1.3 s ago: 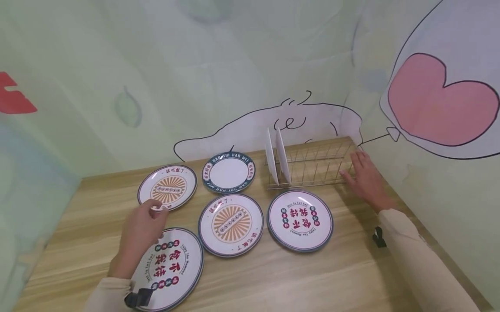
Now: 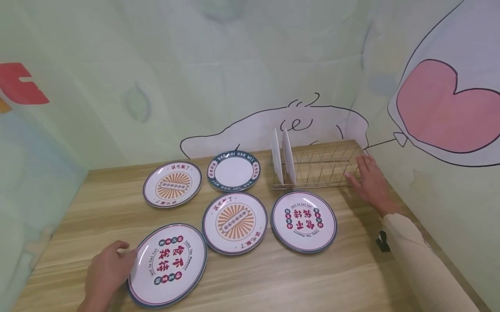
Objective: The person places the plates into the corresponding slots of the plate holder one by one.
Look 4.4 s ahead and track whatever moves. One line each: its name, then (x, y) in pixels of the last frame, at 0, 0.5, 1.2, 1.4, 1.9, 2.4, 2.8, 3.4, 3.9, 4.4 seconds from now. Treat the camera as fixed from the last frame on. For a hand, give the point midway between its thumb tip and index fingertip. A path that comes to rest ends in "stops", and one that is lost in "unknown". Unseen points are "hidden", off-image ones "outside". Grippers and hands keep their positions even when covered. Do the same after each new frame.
white plate with red Chinese characters: (168, 264) (168, 265) (168, 265) (169, 265) (169, 266) (168, 266) (169, 266) (154, 260) (145, 226) (199, 161)
left hand: (123, 246) (130, 252) (140, 251) (140, 250) (141, 250) (141, 250) (141, 248) (120, 237) (105, 204) (157, 135)

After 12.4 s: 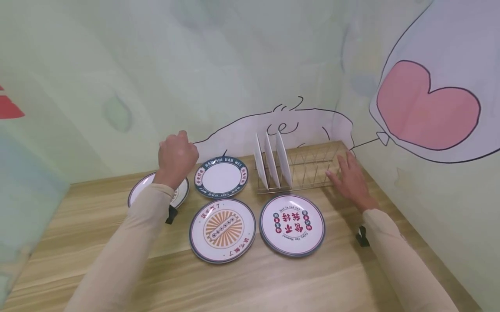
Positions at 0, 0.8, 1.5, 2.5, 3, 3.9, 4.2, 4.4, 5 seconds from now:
left hand: (179, 146) (140, 180) (131, 196) (130, 201) (131, 200) (131, 202) (130, 199) (124, 194) (118, 193)

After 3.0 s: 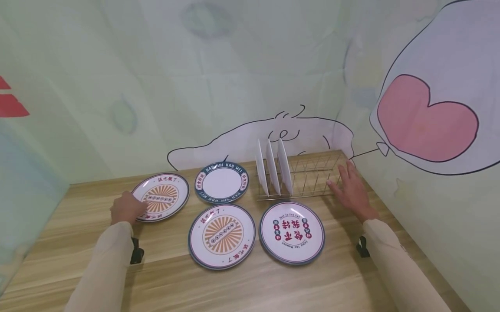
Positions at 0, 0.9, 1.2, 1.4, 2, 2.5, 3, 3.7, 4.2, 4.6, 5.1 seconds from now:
white plate with orange sunburst: (160, 197) (159, 197) (158, 197) (155, 196) (151, 198) (149, 197) (146, 195) (147, 189) (147, 181) (144, 180) (146, 172)
left hand: (130, 202) (130, 205) (129, 201) (123, 196) (118, 195) (117, 191) (115, 183) (118, 171) (120, 159) (118, 156) (121, 148)

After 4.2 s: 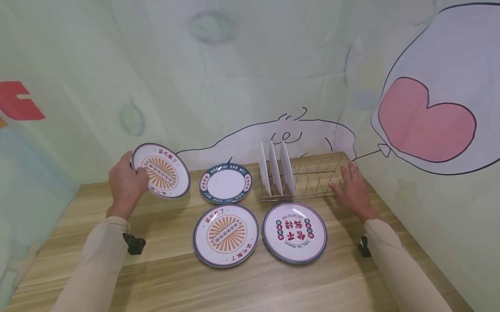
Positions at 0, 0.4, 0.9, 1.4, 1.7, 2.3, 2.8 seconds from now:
white plate with orange sunburst: (160, 171) (158, 168) (160, 161) (165, 155) (172, 151) (190, 142) (207, 137)
left hand: (128, 159) (127, 156) (129, 148) (134, 141) (142, 138) (160, 128) (177, 122)

